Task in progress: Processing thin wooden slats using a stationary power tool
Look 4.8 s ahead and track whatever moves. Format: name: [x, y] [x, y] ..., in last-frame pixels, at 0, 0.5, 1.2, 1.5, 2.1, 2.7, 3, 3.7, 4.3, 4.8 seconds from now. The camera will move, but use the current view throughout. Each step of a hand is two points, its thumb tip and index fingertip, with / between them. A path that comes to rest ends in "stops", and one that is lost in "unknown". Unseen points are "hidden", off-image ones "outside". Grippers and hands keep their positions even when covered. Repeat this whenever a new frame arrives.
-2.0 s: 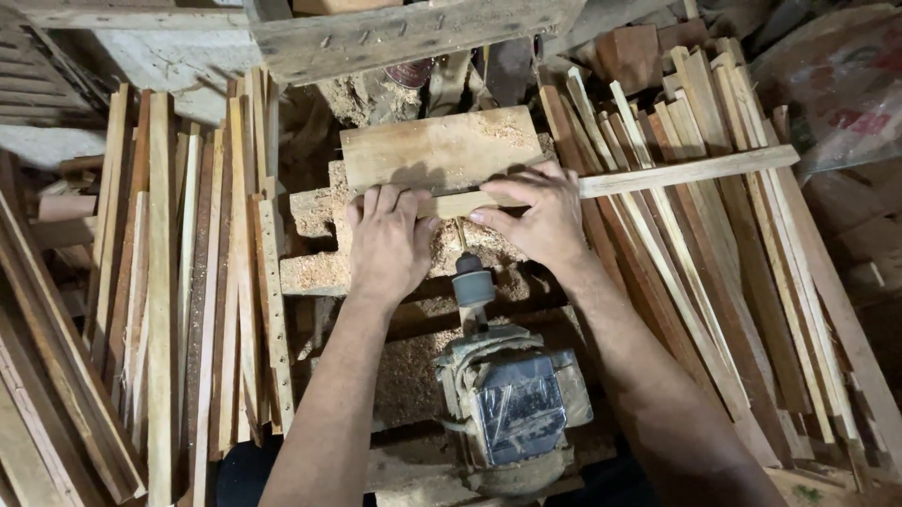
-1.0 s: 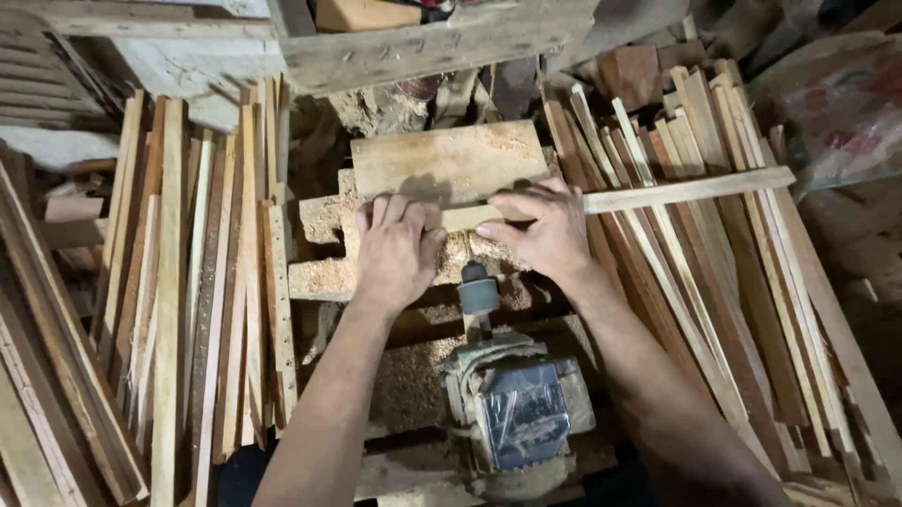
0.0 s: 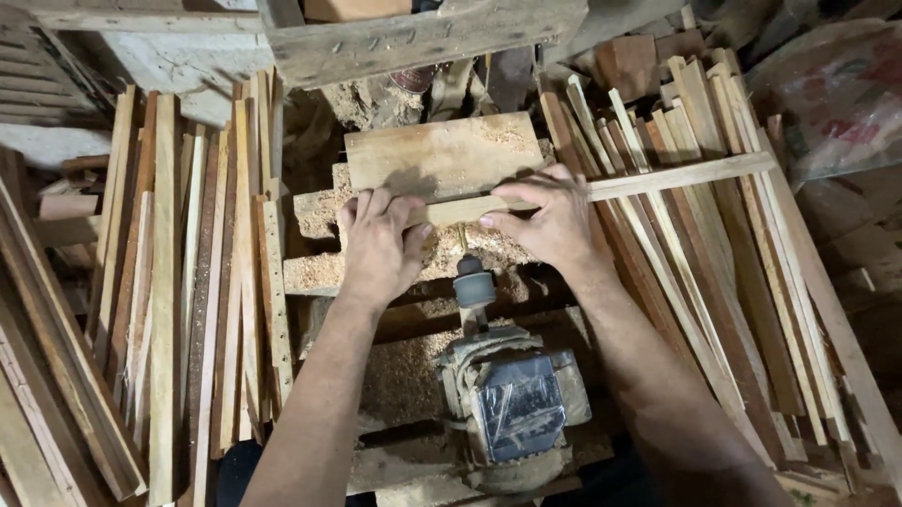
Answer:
long light wooden slat: [564, 193] [560, 192] [551, 192] [550, 194] [541, 191] [540, 193] [541, 196] [532, 195] stops

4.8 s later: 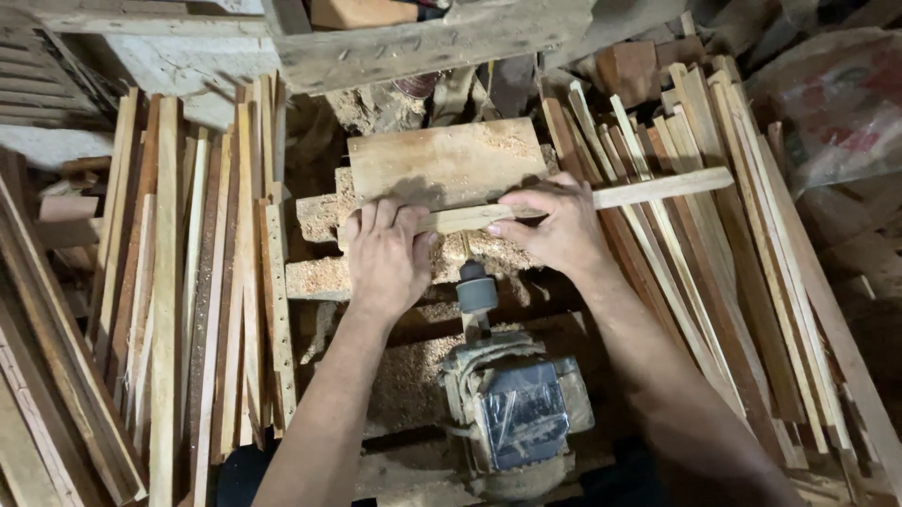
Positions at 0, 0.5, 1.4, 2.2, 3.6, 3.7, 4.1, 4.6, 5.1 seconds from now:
long light wooden slat: [533, 207] [515, 208] [515, 215] [497, 215] [477, 215] [477, 215] [477, 219] [457, 213] [453, 219]

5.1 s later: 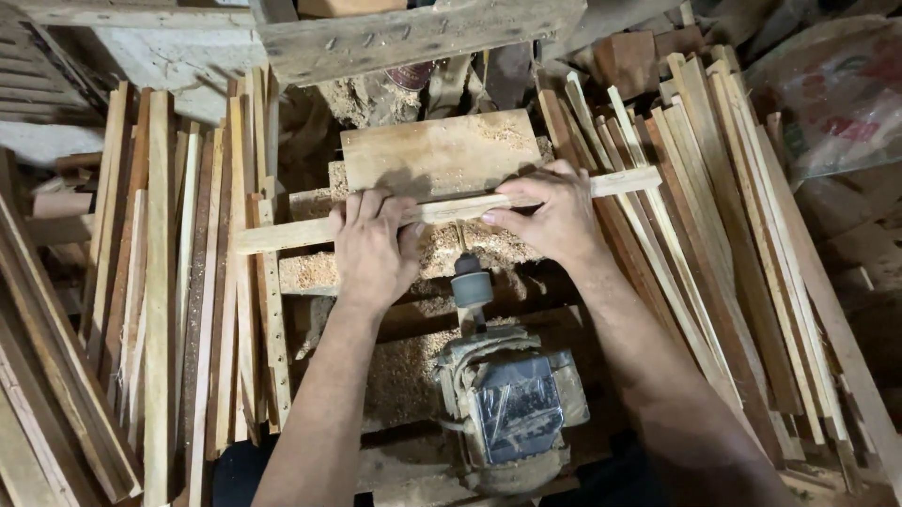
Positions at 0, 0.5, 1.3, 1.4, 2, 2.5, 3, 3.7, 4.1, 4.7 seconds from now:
long light wooden slat: [448, 210] [449, 211] [432, 214] [430, 214] [414, 210] [409, 215] [408, 221] [387, 217] [388, 222] [364, 223]

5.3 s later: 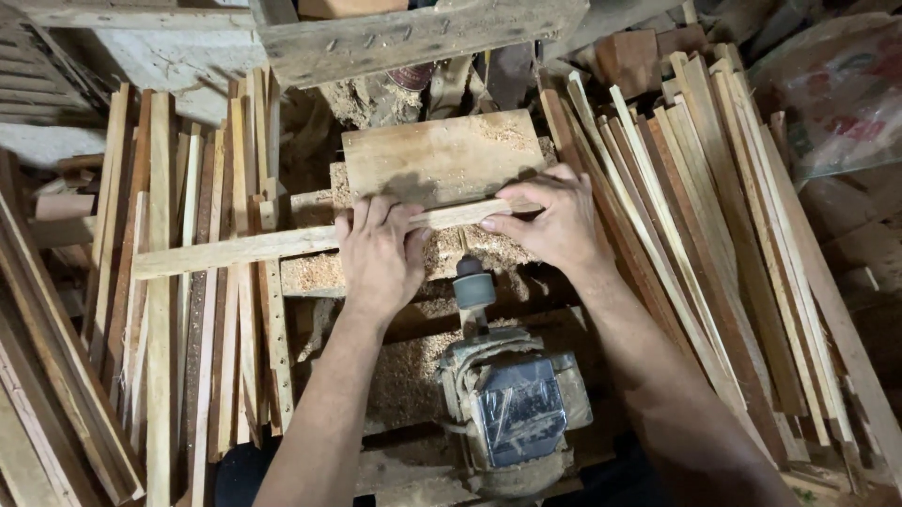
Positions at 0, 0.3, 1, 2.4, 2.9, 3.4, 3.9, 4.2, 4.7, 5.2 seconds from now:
long light wooden slat: [362, 232] [354, 224] [339, 230] [318, 237] [305, 230] [299, 239] [292, 235] [278, 235] [275, 242] [263, 239]
right hand: [490, 221]/[504, 200] [487, 212]/[500, 183] [485, 219]/[496, 195] [481, 221]/[490, 197] [483, 219]/[492, 190] [483, 218]/[491, 191] [483, 218]/[494, 185] [481, 221]/[488, 195] [481, 221]/[488, 196] [479, 212]/[484, 189]

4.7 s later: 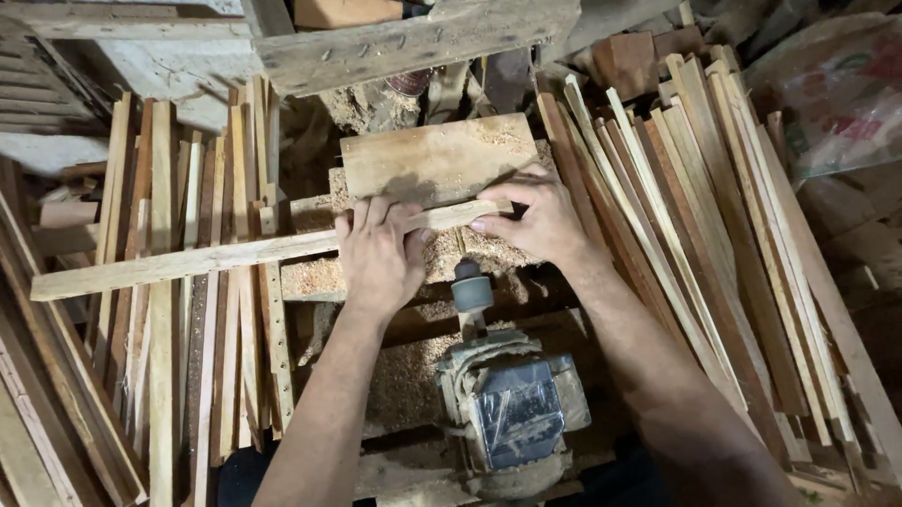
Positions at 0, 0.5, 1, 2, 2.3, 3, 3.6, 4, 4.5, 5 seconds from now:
long light wooden slat: [275, 248] [263, 245] [253, 249] [230, 249] [233, 252] [232, 256] [271, 272] [244, 362] [59, 362] [116, 356]
left hand: [423, 235]/[416, 218] [414, 228]/[405, 211] [428, 232]/[421, 213] [429, 234]/[423, 209] [431, 234]/[425, 214] [428, 239]/[424, 220] [294, 281]/[282, 275] [235, 313]/[231, 317] [81, 339]/[88, 332] [93, 333]/[93, 319]
right hand: [479, 225]/[485, 200] [477, 216]/[481, 193] [477, 225]/[480, 198] [468, 224]/[468, 199] [472, 225]/[471, 202] [476, 229]/[476, 207] [485, 212]/[486, 177] [249, 414]/[280, 369] [99, 399]/[88, 401] [100, 338]/[127, 347]

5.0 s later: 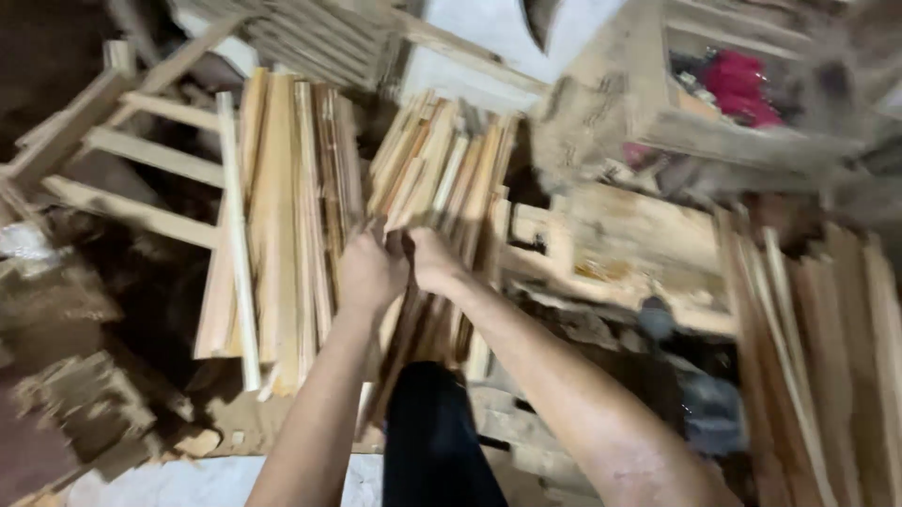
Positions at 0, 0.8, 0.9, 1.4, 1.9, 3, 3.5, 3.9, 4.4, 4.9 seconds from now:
thin pale wooden strip: [777, 345] [777, 345] [777, 345] [770, 363] [826, 380] [794, 363] stops
bunch of pale wooden slats: [895, 411] [895, 411] [895, 411] [895, 411] [895, 411] [895, 411] [895, 411] [897, 418] outside [885, 416]
left hand: [395, 231]/[386, 222] [781, 351]/[768, 318] [794, 373]/[777, 333] [806, 403]/[786, 373] [801, 391]/[777, 367] [788, 403]/[800, 373] [816, 418]/[820, 391] [866, 452]/[865, 416] [854, 448]/[850, 414] [845, 430]/[847, 393]
right hand: [395, 236]/[389, 252] [775, 348]/[774, 326] [787, 355]/[786, 339] [772, 373]/[766, 377] [817, 390]/[824, 382] [790, 381]/[783, 388] [809, 393]/[816, 397] [838, 397]/outside outside [831, 393]/[824, 396]

